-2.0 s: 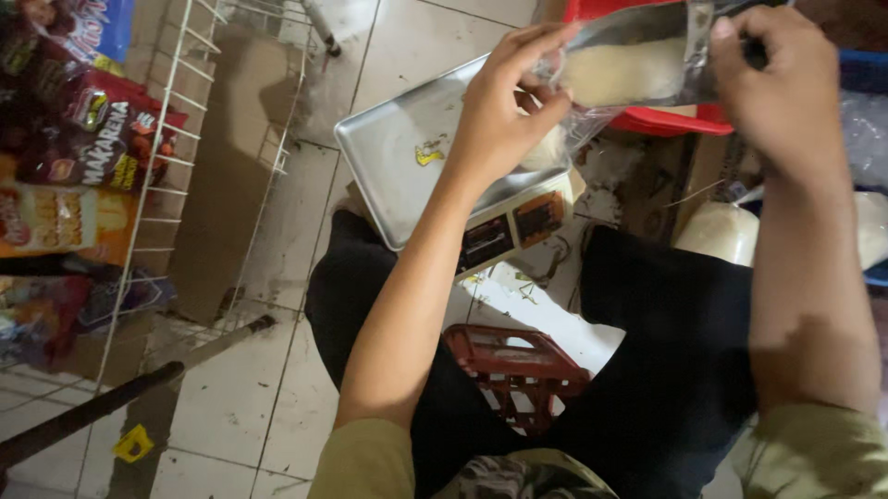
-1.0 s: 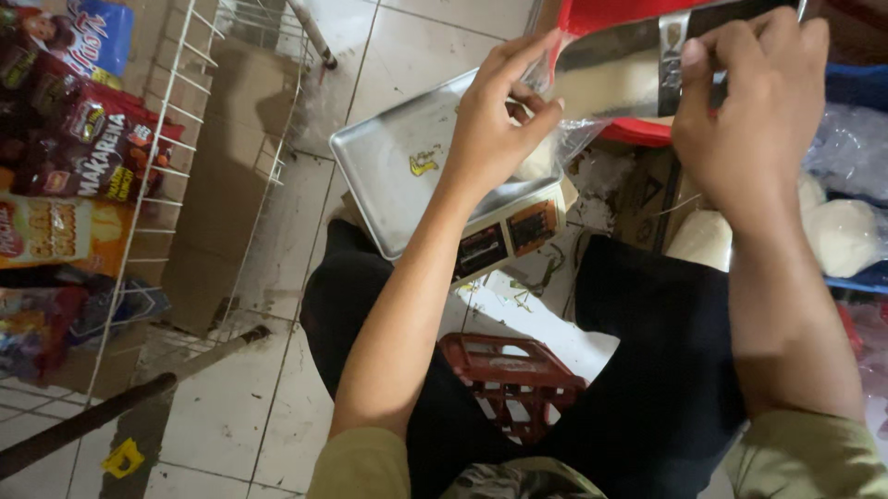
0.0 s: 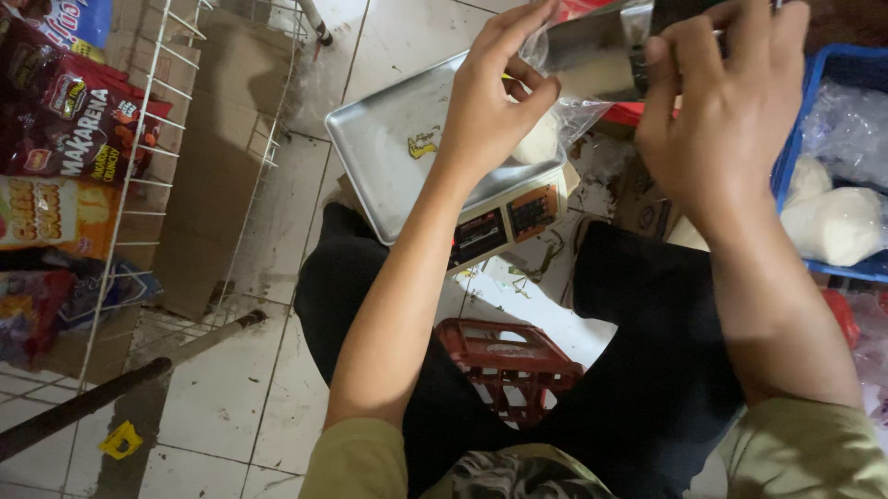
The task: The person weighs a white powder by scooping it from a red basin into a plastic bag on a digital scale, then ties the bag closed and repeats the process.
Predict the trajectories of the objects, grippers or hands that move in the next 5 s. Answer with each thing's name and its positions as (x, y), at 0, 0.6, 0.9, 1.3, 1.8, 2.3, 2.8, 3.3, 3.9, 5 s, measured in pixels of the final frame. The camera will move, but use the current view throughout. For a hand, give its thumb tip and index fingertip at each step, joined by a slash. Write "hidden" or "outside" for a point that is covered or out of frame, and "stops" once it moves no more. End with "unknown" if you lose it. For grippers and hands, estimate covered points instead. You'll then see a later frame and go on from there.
metal scoop: (610, 53) (635, 53) (673, 42) (688, 57) (667, 85) (607, 74) (600, 76) (612, 73) (657, 56) (677, 39)
clear plastic bag of white powder: (545, 125) (541, 125) (555, 110) (557, 111) (563, 104) (559, 106) (561, 103) (559, 104) (555, 105) (555, 126)
left hand: (552, 84)/outside (550, 81)/(547, 5) (551, 82)/(552, 3) (547, 88)/(550, 14) (542, 86)/(543, 8) (542, 89)/(544, 13) (534, 85)/(534, 8) (534, 86)/(533, 12) (532, 90)/(531, 16) (555, 104)/(556, 17)
right hand: (681, 67)/(681, 67) (683, 30)/(677, 46) (722, 23)/(710, 34) (703, 69)/(713, 56) (680, 79)/(689, 79) (637, 69)/(639, 67) (628, 78)/(633, 74) (637, 65)/(632, 68) (698, 56)/(687, 58) (747, 36)/(745, 34)

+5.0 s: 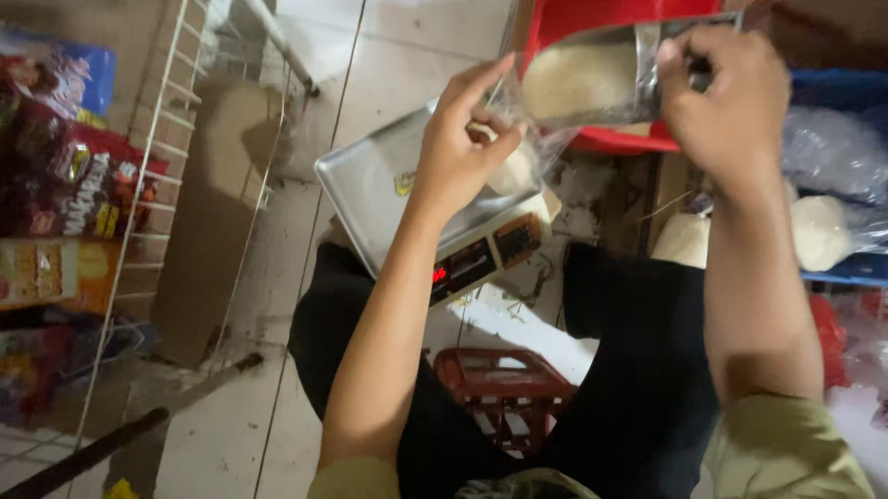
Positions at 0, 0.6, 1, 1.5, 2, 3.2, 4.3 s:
metal scoop: (617, 75) (596, 92) (597, 89) (598, 90) (596, 94) (586, 86) (571, 88)
left hand: (517, 136)/(509, 64) (520, 124)/(509, 57) (518, 127)/(512, 58) (516, 129)/(524, 71) (516, 123)/(516, 72) (513, 121)/(510, 62) (512, 117)/(484, 50)
right hand: (675, 70)/(674, 68) (669, 85)/(663, 82) (668, 88)/(663, 89) (667, 80)/(670, 74) (669, 89)/(674, 81) (662, 90)/(658, 91) (649, 97)/(645, 96)

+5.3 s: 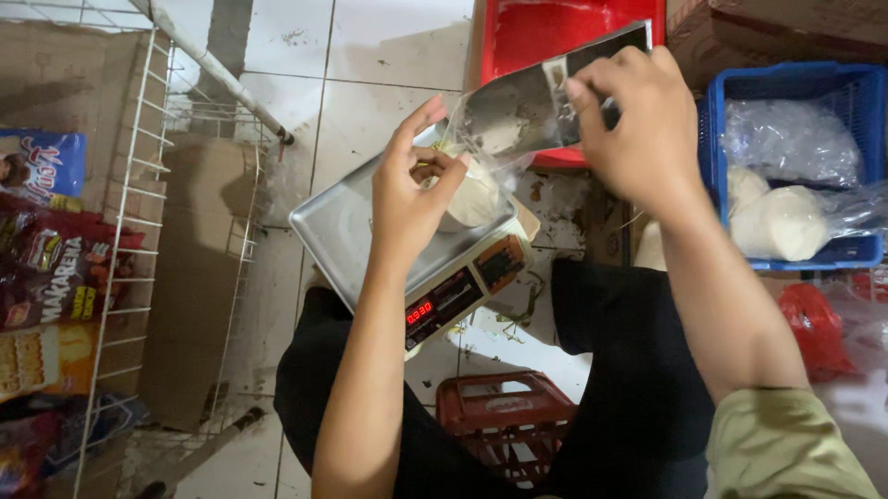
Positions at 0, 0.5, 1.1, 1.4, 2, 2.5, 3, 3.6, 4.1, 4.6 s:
metal scoop: (534, 108) (583, 96) (527, 110) (537, 121) (599, 73) (569, 79) (533, 105) (537, 104) (528, 111) (530, 115)
left hand: (463, 162)/(434, 99) (460, 159)/(436, 102) (455, 160)/(435, 107) (451, 165)/(431, 109) (447, 173)/(429, 121) (450, 167)/(429, 113) (459, 160)/(434, 108) stops
right hand: (581, 92)/(583, 94) (603, 101)/(609, 85) (545, 116)/(542, 108) (560, 109)/(560, 113) (643, 71)/(633, 71) (625, 73)/(621, 63) (618, 115)/(603, 107) (621, 117)/(611, 111) (620, 107)/(608, 104) (618, 110)/(605, 104)

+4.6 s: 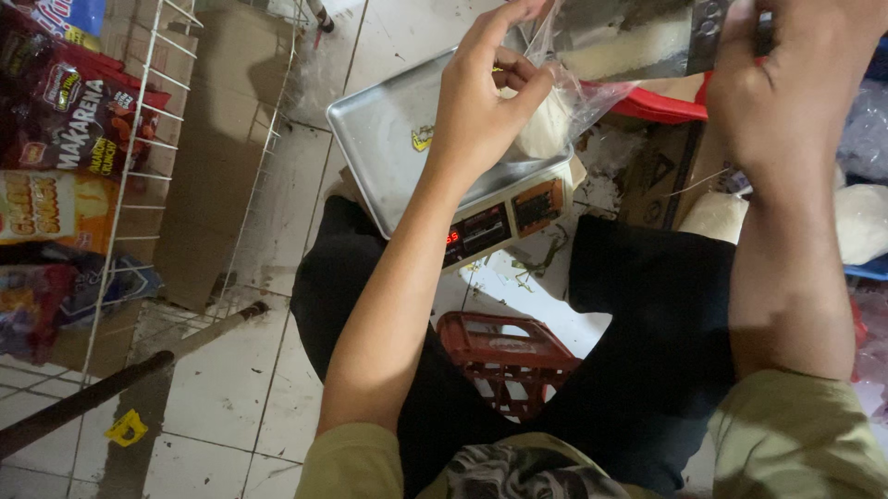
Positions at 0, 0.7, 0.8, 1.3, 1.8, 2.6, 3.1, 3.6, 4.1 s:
metal scoop: (645, 36) (645, 45) (636, 48) (590, 70) (620, 70) (672, 54) (713, 31) (698, 31) (681, 31)
clear plastic bag of white powder: (552, 115) (552, 119) (554, 122) (556, 133) (558, 131) (555, 128) (556, 123) stops
left hand: (548, 72)/(537, 2) (555, 71)/(543, 3) (561, 75)/(549, 3) (591, 84)/(575, 6) (585, 82)/(567, 8) (582, 76)/(572, 11) (571, 78)/(562, 5) (547, 89)/(570, 15) (544, 86)/(553, 26)
right hand: (756, 45)/(746, 33) (749, 57)/(733, 39) (727, 53)/(714, 39) (648, 69)/(636, 58) (653, 55)/(639, 54) (736, 50)/(747, 50) (785, 20)/(786, 20) unknown

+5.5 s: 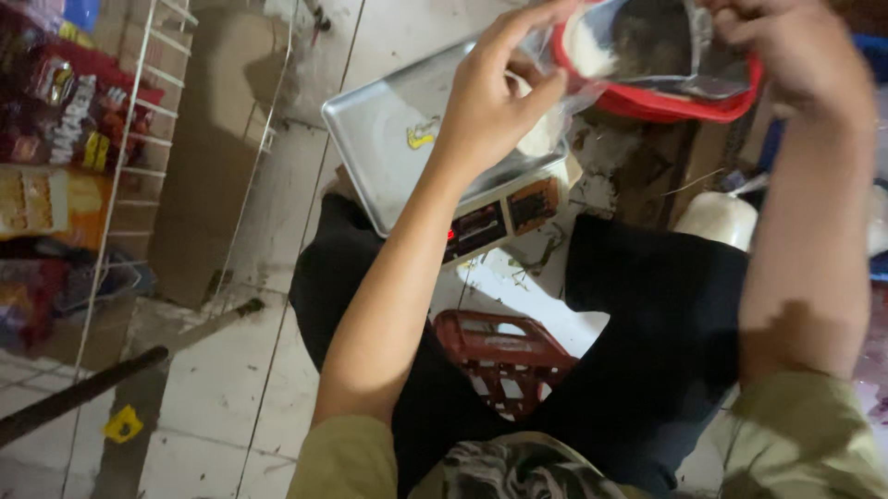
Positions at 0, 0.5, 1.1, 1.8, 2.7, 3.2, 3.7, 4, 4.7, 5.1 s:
metal scoop: (659, 42) (690, 31) (649, 38) (644, 43) (643, 45) (702, 22) outside (680, 10) (605, 44) (630, 51)
clear plastic bag of white powder: (547, 125) (556, 114) (557, 112) (550, 120) (553, 116) (555, 109) (560, 98) (559, 104) (562, 107) (551, 102)
left hand: (559, 78)/(565, 7) (564, 72)/(580, 0) (561, 75)/outside (557, 70)/(567, 1) (557, 66)/(567, 3) (553, 72)/outside (549, 73)/outside (547, 74)/outside (556, 72)/outside (533, 78)/(504, 41)
right hand: (727, 33)/(718, 21) (764, 3)/(755, 7) (750, 39)/(735, 29) (754, 37)/(743, 25) (738, 19)/(730, 6) outside (766, 13)/outside (742, 27)/outside outside/(623, 64) (612, 74)/(606, 95)

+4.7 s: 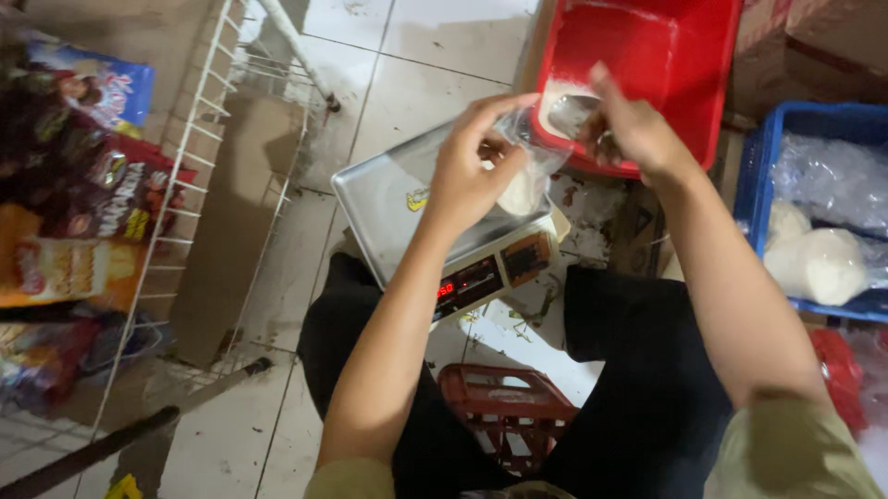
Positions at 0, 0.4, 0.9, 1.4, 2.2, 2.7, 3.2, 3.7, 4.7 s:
metal scoop: (576, 118) (598, 124) stops
clear plastic bag of white powder: (527, 177) (524, 171) (511, 186) (498, 185) (514, 189) (515, 179) (664, 287) (753, 364) (816, 397)
left hand: (521, 151)/(530, 98) (507, 152)/(481, 124) (480, 137)/(492, 125) (474, 141)/(484, 123) (517, 173)/(522, 167) (527, 133)/(527, 154) (739, 269)/(759, 244) outside/(850, 339) (787, 430)/(825, 330)
right hand: (597, 89)/(586, 138) (573, 148)/(571, 164) (578, 144)/(571, 163) (511, 154)/(496, 134) (515, 157)/(488, 140) (490, 229)/(508, 131) (625, 300)/(644, 226) (734, 360)/(769, 282) outside

